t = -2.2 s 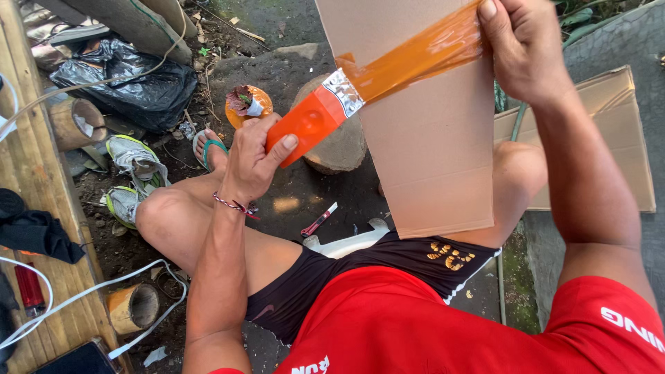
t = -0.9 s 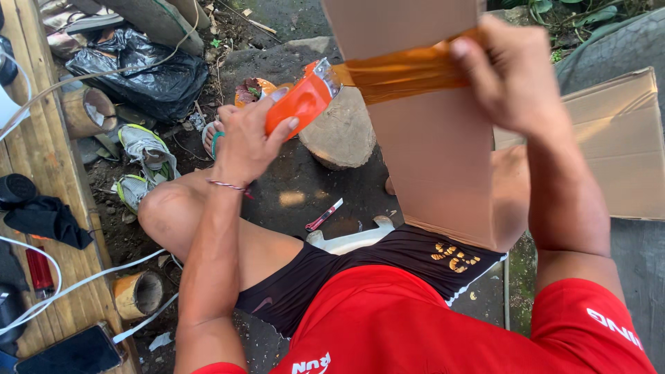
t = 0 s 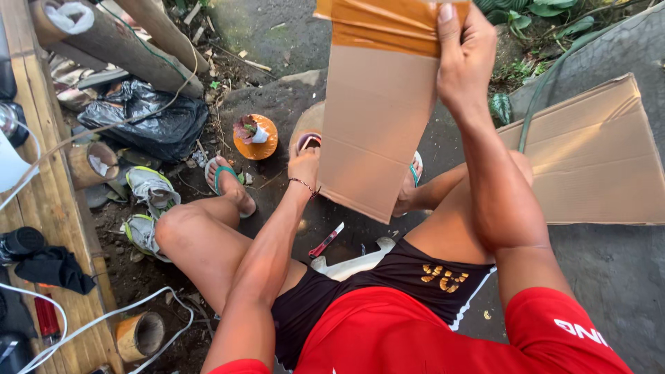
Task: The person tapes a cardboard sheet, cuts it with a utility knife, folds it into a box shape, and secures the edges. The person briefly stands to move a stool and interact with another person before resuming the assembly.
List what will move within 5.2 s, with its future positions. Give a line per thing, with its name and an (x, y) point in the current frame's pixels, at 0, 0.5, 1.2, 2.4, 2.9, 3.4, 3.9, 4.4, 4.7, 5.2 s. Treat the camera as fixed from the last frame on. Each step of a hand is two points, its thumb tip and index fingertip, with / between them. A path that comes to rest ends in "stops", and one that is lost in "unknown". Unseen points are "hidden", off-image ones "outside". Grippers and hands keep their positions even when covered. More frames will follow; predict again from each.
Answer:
folded cardboard with brown tape: (384, 42) (312, 91) (305, 107) (329, 83) (390, 80) (339, 114) (329, 124) stops
orange tape dispenser: (309, 143) hidden hidden hidden (317, 134) (243, 153) (298, 143) (319, 132) (326, 136) (325, 137)
left hand: (315, 154)/(315, 154) (274, 108)/(259, 81) (267, 112)/(290, 112) (298, 97)/(284, 62) (321, 113)/(307, 117) (245, 170)/(236, 175) (295, 148)/(290, 163) (315, 140)/(315, 147) (321, 143)/(318, 154) (325, 137)/(322, 149)
right hand: (447, 6)/(437, 15) (364, 56)/(358, 62) (313, 133)/(301, 84) (390, 48)/(371, 50) (436, 15)/(436, 23) (357, 72)/(363, 70) (342, 106)/(344, 87) (340, 101)/(337, 113) (342, 106)/(340, 112) (351, 95)/(353, 99)

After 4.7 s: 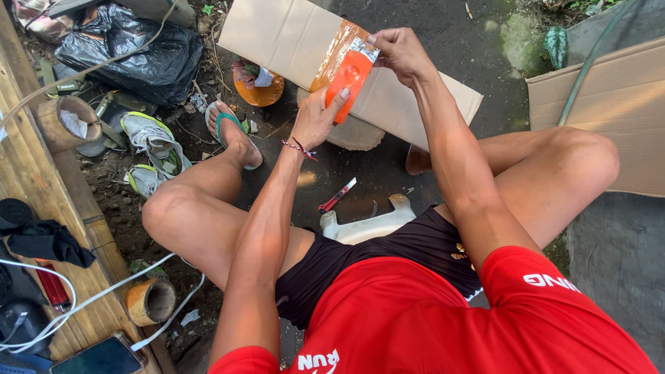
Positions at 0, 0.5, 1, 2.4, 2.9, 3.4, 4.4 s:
folded cardboard with brown tape: (351, 71) (351, 71) (349, 59) hidden hidden hidden outside
orange tape dispenser: (349, 78) (348, 77) (352, 81) (338, 82) (349, 94) (350, 104) (356, 146)
left hand: (345, 90)/(339, 101) (349, 80)/(343, 93) (355, 85)/(340, 101) (339, 102)/(329, 86) (356, 122)/(339, 114) (390, 79)/(349, 35) outside
right hand: (372, 35)/(367, 43) (381, 17)/(383, 22) (375, 17)/outside unknown

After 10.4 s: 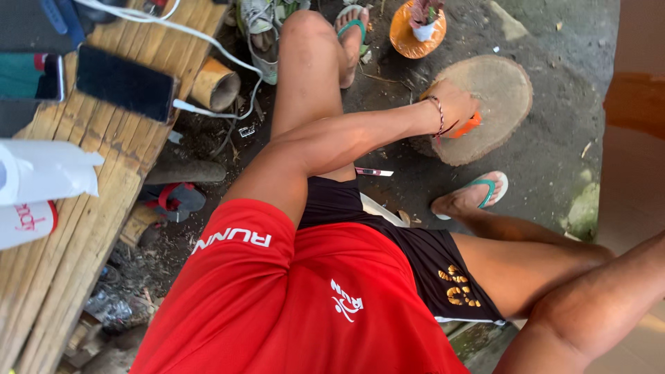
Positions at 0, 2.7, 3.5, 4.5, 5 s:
folded cardboard with brown tape: (638, 114) (628, 35) (608, 45) (588, 111) (580, 114)
orange tape dispenser: (464, 123) (561, 138) (561, 138) hidden hidden
red utility knife: (372, 171) outside outside outside outside
left hand: (457, 120)/(460, 112) (553, 18)/(543, 7) outside outside outside
right hand: (637, 62)/(639, 61) (649, 73)/(642, 77) outside outside outside/(658, 108)

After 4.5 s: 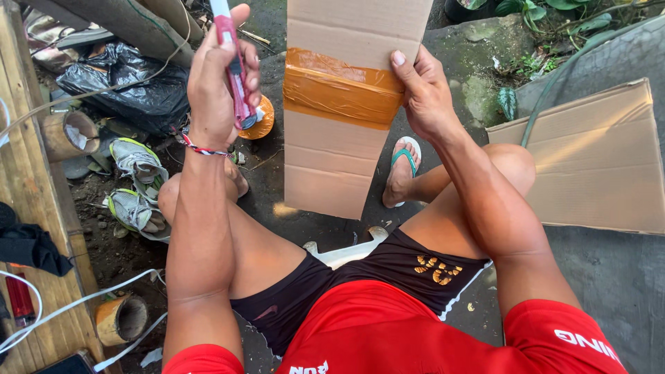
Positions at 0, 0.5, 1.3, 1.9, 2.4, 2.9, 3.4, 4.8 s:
red utility knife: (233, 62) (247, 39) (279, 42) (285, 46) (287, 45) (283, 48) (274, 49) hidden
left hand: (230, 41)/(242, 5) (236, 22)/(247, 7) (277, 35)/(276, 15) (275, 34)/(272, 28) (280, 40)/(276, 31) (277, 40)/(275, 33) (284, 42)/(270, 34) (242, 47)/(256, 50)
right hand: (399, 56)/(387, 43) (392, 61)/(379, 47) (387, 68)/(375, 53) (387, 68)/(375, 54) (388, 67)/(374, 52) (384, 71)/(371, 57) (382, 70)/(370, 58) (396, 62)/(385, 49)

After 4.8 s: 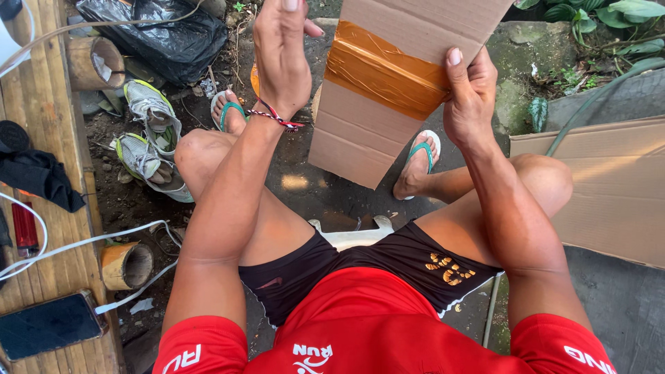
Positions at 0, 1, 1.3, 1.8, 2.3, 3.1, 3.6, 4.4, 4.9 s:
folded cardboard with brown tape: (390, 71) (389, 75) (388, 74) (390, 74) (388, 74) (383, 75) (391, 55) (398, 49) (400, 46)
red utility knife: hidden (320, 7) (325, 10) (329, 13) (328, 14) (322, 11) (306, 27) (340, 20) (342, 17)
left hand: (299, 1)/(310, 9) outside outside (342, 1)/outside outside outside/(324, 7) (312, 29)/(308, 19) (338, 35)/(332, 3) (341, 32)/outside
right hand: (457, 54)/(446, 37) (444, 59)/(434, 42) (440, 59)/(429, 43) (436, 59)/(427, 45) (430, 62)/(422, 48) (423, 65)/(414, 53) (463, 45)/(454, 27) (471, 42)/(463, 23) (470, 41)/(462, 23)

